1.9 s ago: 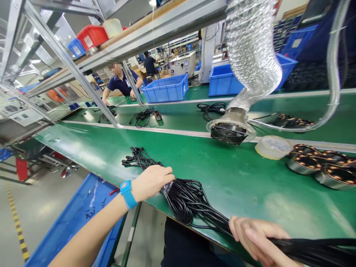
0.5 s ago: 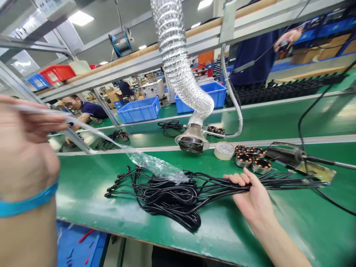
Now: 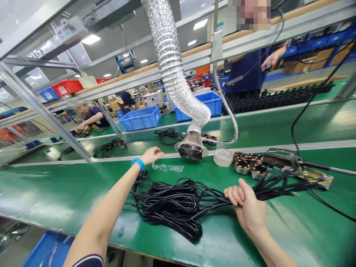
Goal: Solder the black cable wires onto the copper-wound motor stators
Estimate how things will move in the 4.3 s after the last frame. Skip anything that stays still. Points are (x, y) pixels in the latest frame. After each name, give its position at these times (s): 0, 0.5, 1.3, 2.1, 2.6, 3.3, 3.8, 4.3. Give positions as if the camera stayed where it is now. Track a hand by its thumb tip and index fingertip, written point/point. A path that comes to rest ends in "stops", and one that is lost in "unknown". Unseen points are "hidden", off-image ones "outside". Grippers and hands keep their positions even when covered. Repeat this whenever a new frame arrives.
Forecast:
clear plastic wrap: (167, 168) (165, 162) hidden (140, 146) stops
left hand: (162, 154)/(160, 153) (166, 154)/(167, 154) (167, 149)/(163, 149) (160, 181)/(165, 181) (128, 187)/(121, 193) (120, 209)/(121, 201) (97, 220)/(103, 204) (136, 208)/(142, 177)
right hand: (239, 178)/(245, 200) (239, 178)/(244, 201) (236, 177)/(241, 201) (232, 177)/(239, 198) (232, 179)/(242, 199) (231, 179)/(241, 198) (231, 178)/(241, 199) (233, 177)/(242, 199)

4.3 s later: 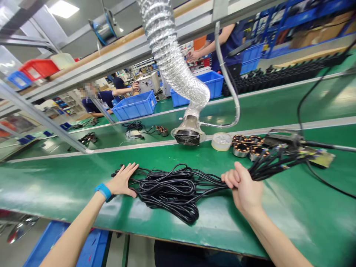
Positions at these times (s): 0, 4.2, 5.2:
bundle of black cables: (168, 191) (109, 179) (103, 178)
left hand: (137, 194)/(140, 165) (97, 181)/(108, 168) (126, 152)/(125, 149)

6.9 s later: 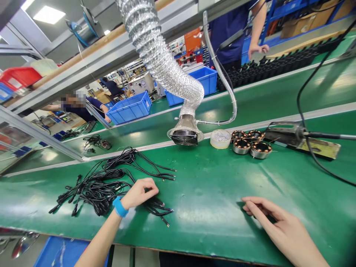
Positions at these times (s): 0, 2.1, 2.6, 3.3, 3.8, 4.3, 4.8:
solder wire: hidden (119, 96) (149, 154) (159, 157) (151, 151) (158, 144) (159, 149)
soldering iron: (320, 136) outside (316, 159) (244, 159) (242, 159) (245, 192) (230, 186)
copper-wound motor stator: (241, 146) (241, 146) (241, 146) hidden hidden (224, 182) (222, 179)
left hand: (158, 188)/(157, 193) (137, 113)/(142, 110) (187, 214)/(195, 201) (229, 248)/(228, 234) (192, 172)/(196, 176) (198, 168)/(200, 172) (210, 168)/(212, 171)
right hand: (247, 205)/(243, 203) outside (286, 148)/(280, 143) (245, 153)/(233, 143) (240, 154)/(232, 144) (234, 188)/(224, 175) (221, 183)/(216, 168)

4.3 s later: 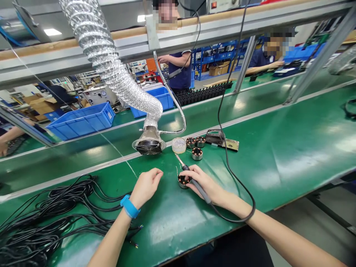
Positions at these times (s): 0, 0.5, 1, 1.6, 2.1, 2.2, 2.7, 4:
solder wire: (121, 155) (123, 161) (116, 160) (119, 155) (121, 155) (122, 156) (123, 154) (120, 158)
soldering iron: (195, 183) (186, 181) (178, 176) (178, 177) (180, 176) (180, 176) (181, 174) (177, 177)
copper-wound motor stator: (184, 180) (181, 178) (171, 177) (169, 177) stops
left hand: (161, 173)/(163, 176) (171, 170)/(173, 173) (162, 174)/(161, 181) (161, 168)/(164, 172) (159, 176)/(160, 180) (159, 175)/(160, 180) (159, 175)/(160, 181) (159, 169)/(157, 180)
right hand: (188, 183)/(181, 173) (180, 181)/(175, 169) (172, 184)/(166, 170) (172, 185)/(166, 173) (176, 186)/(168, 171) (178, 185)/(169, 171) (178, 183)/(170, 170) (170, 186)/(165, 171)

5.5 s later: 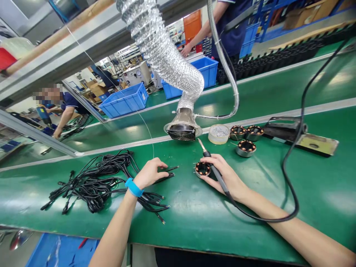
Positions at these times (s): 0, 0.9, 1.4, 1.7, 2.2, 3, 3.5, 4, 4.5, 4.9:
single black cable: (119, 161) (120, 165) (121, 168) (123, 166) (116, 165) (120, 163) (123, 162) (127, 162) stops
solder wire: (150, 136) (152, 144) (157, 135) (159, 138) (155, 130) (156, 134) stops
soldering iron: (216, 172) (213, 171) (206, 172) (210, 173) (192, 168) (188, 171) (196, 168) (224, 170) (222, 167) (225, 166)
copper-wound motor stator: (203, 168) (201, 166) (196, 166) (197, 167) (187, 165) hidden hidden (196, 168) stops
left hand: (171, 173)/(171, 168) (185, 189)/(180, 187) (187, 185)/(185, 179) (190, 185)/(186, 184) (179, 167)/(181, 169) (184, 171)/(183, 174) (184, 163)/(182, 168) (186, 161)/(186, 166) stops
right hand: (204, 175)/(202, 160) (201, 173)/(198, 159) (198, 174)/(194, 159) (200, 176)/(197, 160) (184, 168)/(179, 156) (181, 167)/(176, 158) (189, 164)/(184, 155) (204, 161)/(198, 166) (203, 160)/(197, 164) (206, 158)/(199, 161)

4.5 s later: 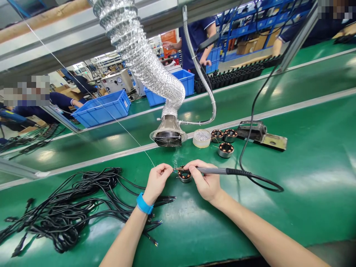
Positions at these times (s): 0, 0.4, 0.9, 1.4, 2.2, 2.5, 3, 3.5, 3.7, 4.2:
soldering iron: (209, 171) (211, 169) (210, 168) (211, 169) (184, 175) (185, 177) (214, 180) (212, 183) stops
right hand: (191, 165)/(185, 170) (194, 163)/(187, 167) (192, 163)/(187, 168) (193, 163)/(187, 166) (178, 171)/(168, 162) (179, 174)/(169, 164) (195, 169)/(189, 168) (195, 175)/(189, 179) stops

